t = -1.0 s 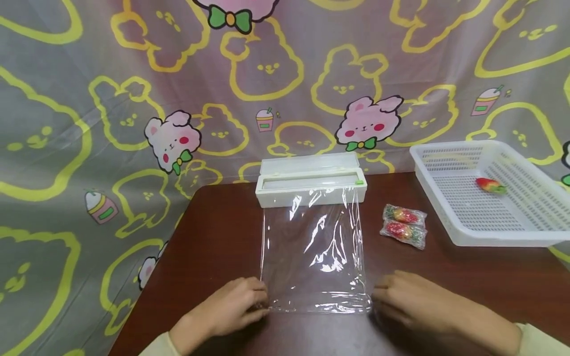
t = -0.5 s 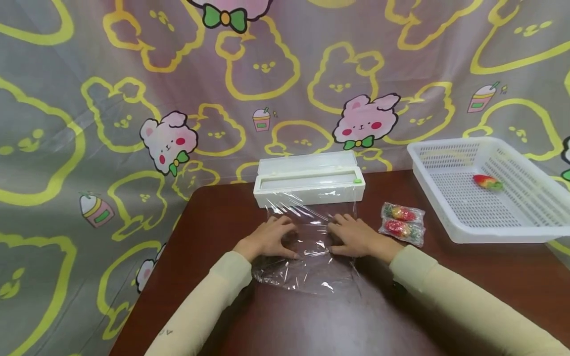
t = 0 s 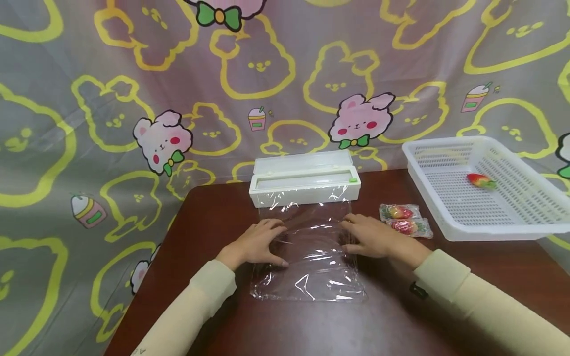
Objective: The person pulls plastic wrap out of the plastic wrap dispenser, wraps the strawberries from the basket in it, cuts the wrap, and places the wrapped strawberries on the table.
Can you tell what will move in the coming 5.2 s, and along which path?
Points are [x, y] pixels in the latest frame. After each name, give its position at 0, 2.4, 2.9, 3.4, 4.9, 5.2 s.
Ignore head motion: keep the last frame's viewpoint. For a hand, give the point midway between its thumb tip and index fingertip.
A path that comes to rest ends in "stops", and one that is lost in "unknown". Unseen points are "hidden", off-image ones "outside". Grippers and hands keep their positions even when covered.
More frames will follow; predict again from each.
red strawberry: [481, 181] hidden [375, 187] [321, 235] [314, 256] [314, 256]
left hand: [286, 246] [303, 226] [309, 221] [322, 239] [266, 288] [265, 283]

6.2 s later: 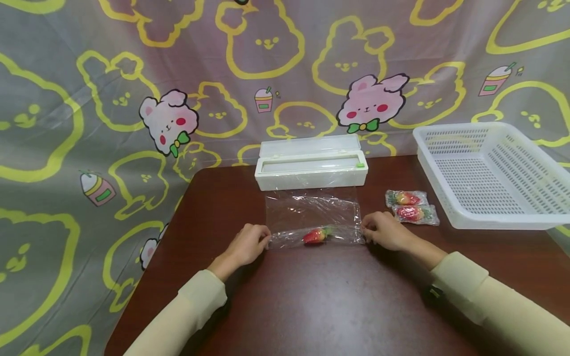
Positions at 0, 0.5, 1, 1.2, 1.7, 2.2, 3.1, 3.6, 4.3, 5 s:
left hand: [271, 239] [269, 224] [277, 239] [275, 239] [274, 238] [283, 232] [275, 241] [283, 244] [272, 246] [271, 243]
right hand: [363, 233] [364, 226] [348, 235] [350, 236] [352, 233] [347, 220] [349, 239] [348, 245] [361, 241] [360, 236]

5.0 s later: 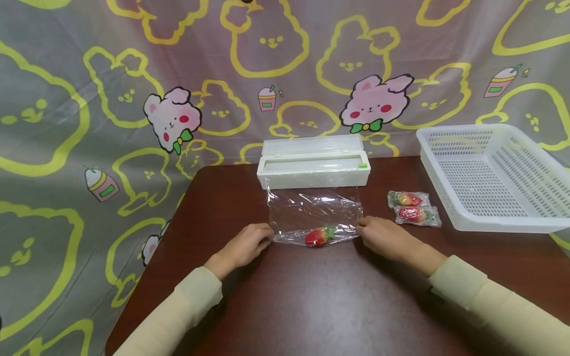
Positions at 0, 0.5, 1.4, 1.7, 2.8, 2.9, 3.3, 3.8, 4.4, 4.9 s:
red strawberry: [320, 236] [318, 229] [316, 224] stops
left hand: [272, 241] [271, 236] [276, 222] [276, 212] [293, 225] [290, 226] [286, 223] [290, 225] [286, 228] [281, 228]
right hand: [362, 236] [362, 235] [360, 221] [359, 212] [345, 227] [347, 228] [354, 224] [348, 225] [359, 223] [358, 225]

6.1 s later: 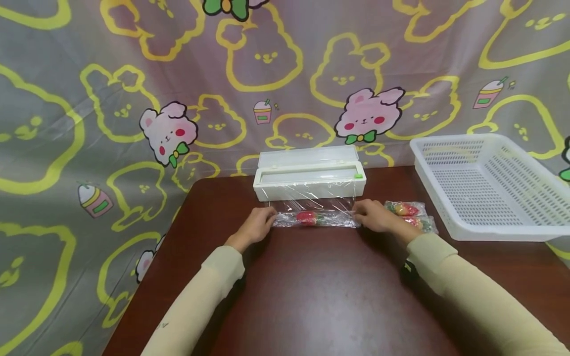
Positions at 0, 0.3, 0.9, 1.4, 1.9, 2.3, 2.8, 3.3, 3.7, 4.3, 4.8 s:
clear plastic wrap sheet: [313, 214] [312, 212] [310, 209] [311, 210] [310, 212] [313, 215] [330, 196] stops
left hand: [276, 217] [275, 212] [288, 219] [292, 219] [280, 223] [280, 223] [302, 208] [330, 189] [360, 177] stops
right hand: [353, 217] [353, 210] [340, 219] [333, 219] [342, 221] [349, 220] [356, 172] stops

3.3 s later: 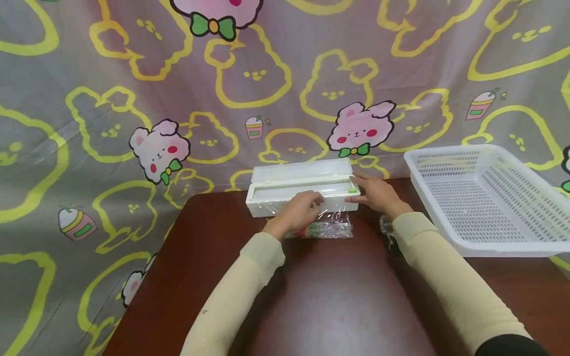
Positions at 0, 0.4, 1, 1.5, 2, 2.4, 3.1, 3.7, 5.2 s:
green slide cutter: [352, 190] [353, 188] [351, 187] [350, 187] [347, 187] [338, 188] [323, 189] [303, 191] [262, 195]
left hand: [323, 204] [353, 192] [356, 188] [353, 191] [351, 190] [343, 190] [326, 191] [310, 193] [269, 195]

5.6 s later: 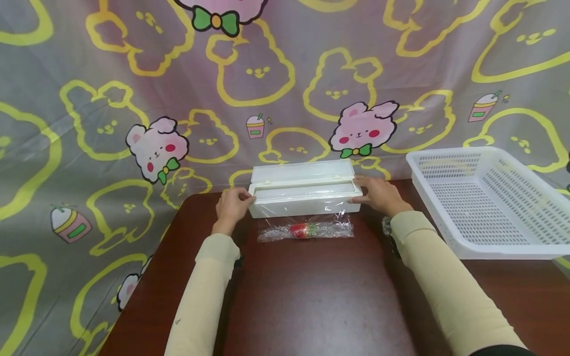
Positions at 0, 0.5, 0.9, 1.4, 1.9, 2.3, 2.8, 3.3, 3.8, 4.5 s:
red strawberry: [303, 230] [303, 230] [303, 230] [303, 230] [299, 232] [303, 251] [315, 279] [317, 281] [317, 273] [316, 271]
clear plastic wrap sheet: [305, 226] [305, 226] [305, 226] [305, 226] [303, 228] [303, 239] [312, 265] [317, 273] [317, 268] [318, 266]
left hand: [253, 197] [253, 203] [253, 202] [255, 207] [268, 236] [266, 253] [267, 280] [268, 276] [268, 266] [290, 267]
right hand: [351, 190] [350, 190] [352, 190] [351, 192] [345, 234] [352, 251] [368, 277] [370, 272] [364, 260] [348, 267]

